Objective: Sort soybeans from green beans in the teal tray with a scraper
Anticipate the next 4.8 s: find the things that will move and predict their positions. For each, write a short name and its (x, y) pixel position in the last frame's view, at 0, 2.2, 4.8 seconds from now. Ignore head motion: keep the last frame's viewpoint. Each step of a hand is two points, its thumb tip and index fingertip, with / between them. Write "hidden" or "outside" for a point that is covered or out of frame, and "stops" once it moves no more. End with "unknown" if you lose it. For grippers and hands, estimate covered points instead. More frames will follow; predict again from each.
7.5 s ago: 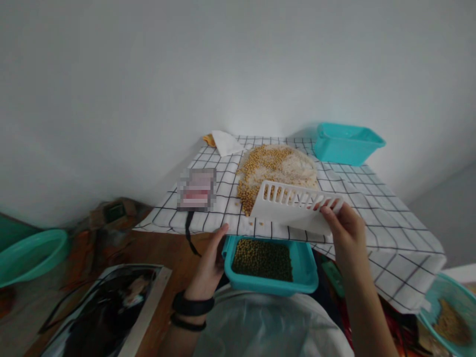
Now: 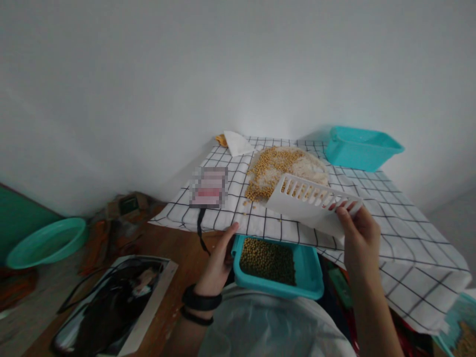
white slotted plastic scraper: (312, 203) (282, 206) hidden
teal tray with soybeans and green beans: (277, 266) (265, 267) (265, 278)
left hand: (240, 226)/(235, 240) (235, 268)/(227, 243) (223, 272)/(224, 257)
right hand: (338, 208)/(334, 213) (303, 202)/(299, 201) unknown

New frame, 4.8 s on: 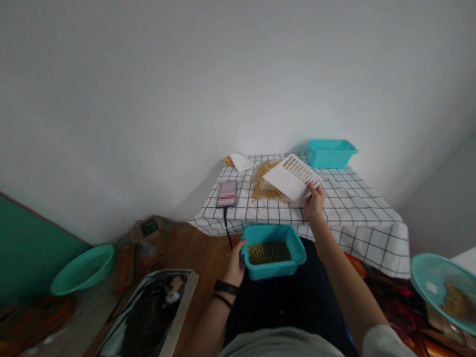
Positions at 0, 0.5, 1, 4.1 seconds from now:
white slotted plastic scraper: hidden (284, 184) (281, 201) hidden
teal tray with soybeans and green beans: (272, 251) (269, 252) (274, 253) (284, 254)
left hand: (243, 249)/(242, 241) (242, 239)/(245, 238) (241, 239)/(243, 236) (252, 243)/(249, 246)

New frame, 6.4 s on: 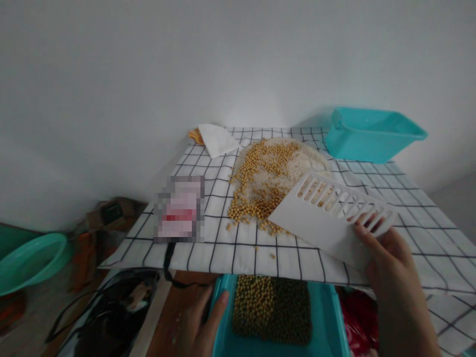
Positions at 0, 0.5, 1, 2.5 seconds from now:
white slotted plastic scraper: (333, 217) (325, 223) (325, 221) (327, 227)
teal tray with soybeans and green beans: hidden (280, 322) (278, 325) (279, 337)

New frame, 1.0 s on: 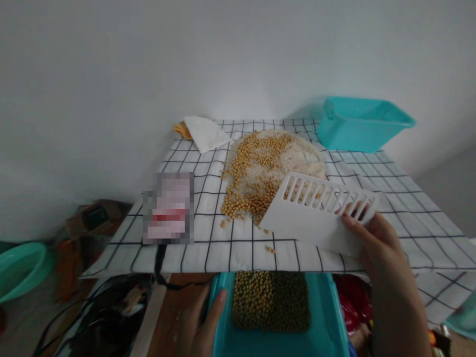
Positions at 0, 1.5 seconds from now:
teal tray with soybeans and green beans: (278, 316) (279, 327)
left hand: (220, 302)/(219, 294) (222, 288)/(220, 275)

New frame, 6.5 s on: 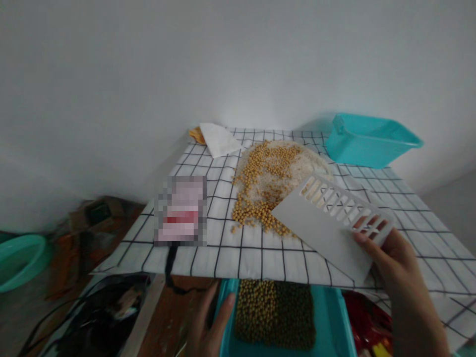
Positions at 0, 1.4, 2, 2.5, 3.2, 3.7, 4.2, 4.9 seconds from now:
white slotted plastic scraper: (334, 225) (329, 235) (329, 237) (344, 241) (331, 236) (333, 236) (329, 238) (325, 242)
right hand: (353, 234)/(354, 227) (353, 244)/(351, 238) (353, 243)/(353, 236) (367, 237)/(371, 237) (353, 240)/(354, 236) (353, 240)/(355, 236) (351, 247)/(352, 240) (343, 243)/(346, 240)

